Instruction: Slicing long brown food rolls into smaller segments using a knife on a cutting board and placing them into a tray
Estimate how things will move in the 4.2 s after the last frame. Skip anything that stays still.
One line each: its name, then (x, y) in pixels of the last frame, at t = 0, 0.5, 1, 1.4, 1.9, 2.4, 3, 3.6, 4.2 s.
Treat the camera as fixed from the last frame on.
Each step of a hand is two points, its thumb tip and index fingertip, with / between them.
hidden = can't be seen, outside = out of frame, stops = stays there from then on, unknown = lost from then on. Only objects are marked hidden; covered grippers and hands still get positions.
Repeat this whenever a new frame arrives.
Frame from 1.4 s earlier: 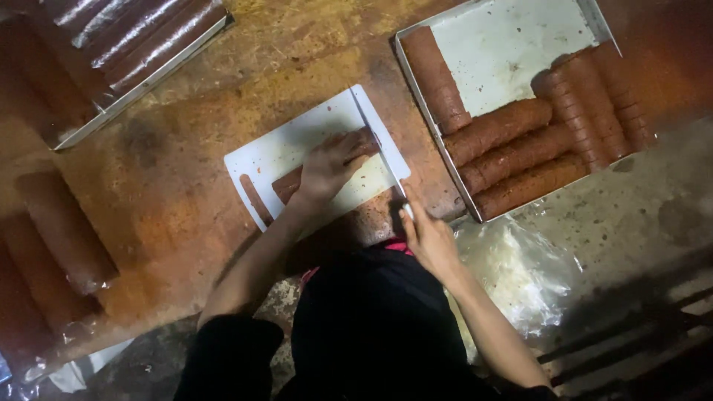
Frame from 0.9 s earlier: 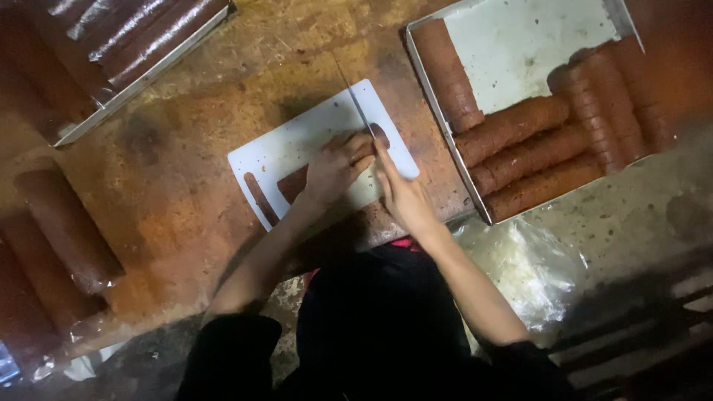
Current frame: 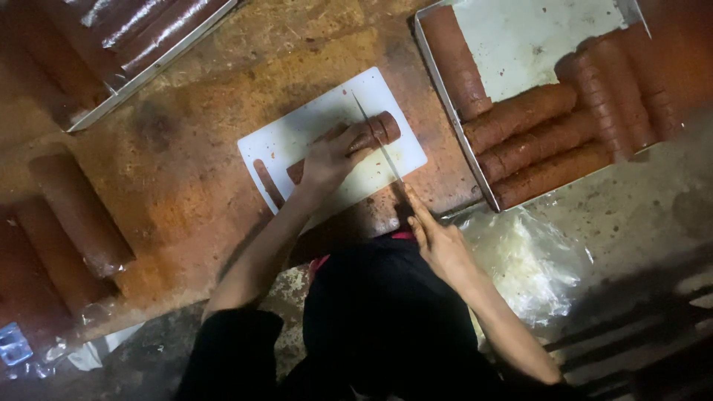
long kitchen knife: (387, 159) (366, 122) (389, 170) (364, 142) (378, 184) (365, 172) (351, 160) (372, 182) (320, 128)
left hand: (371, 149)/(365, 136) (372, 144)/(369, 131) (358, 156)/(353, 131) (361, 148)/(351, 147) (365, 154)/(358, 135) (348, 160)/(345, 139) (346, 154)/(339, 138) (340, 169)/(334, 144) (341, 163)/(332, 146)
right hand: (413, 223)/(407, 191) (381, 180)/(377, 144) (410, 233)/(407, 205) (381, 196)/(375, 162) (390, 231)/(385, 196) (386, 234)/(381, 204) (372, 213)/(367, 180) (398, 249)/(392, 215) (341, 175)/(332, 142)

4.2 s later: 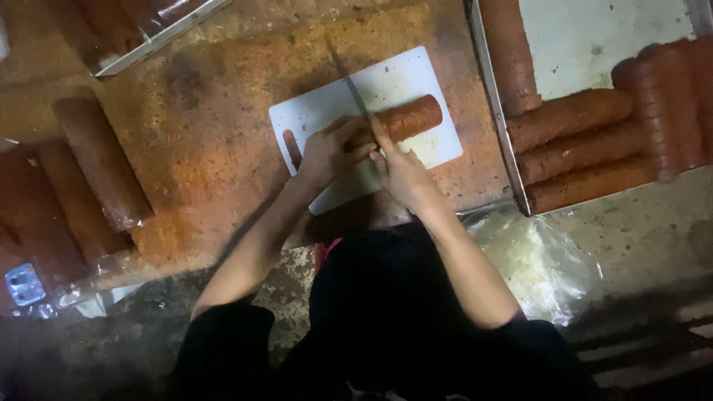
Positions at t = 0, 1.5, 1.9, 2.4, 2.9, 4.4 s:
long kitchen knife: (361, 106) (376, 184) (382, 184) (334, 122) (375, 215) (467, 110)
left hand: (377, 145)/(369, 126) (363, 154)/(355, 132) (353, 164)/(345, 135) (352, 162)/(347, 137) (350, 169)/(339, 140) (352, 168)/(337, 131)
right hand: (376, 157)/(371, 122) (394, 236)/(392, 203) (402, 254)/(400, 216) (350, 173)/(346, 142) (400, 276)/(394, 234) (467, 183)/(477, 156)

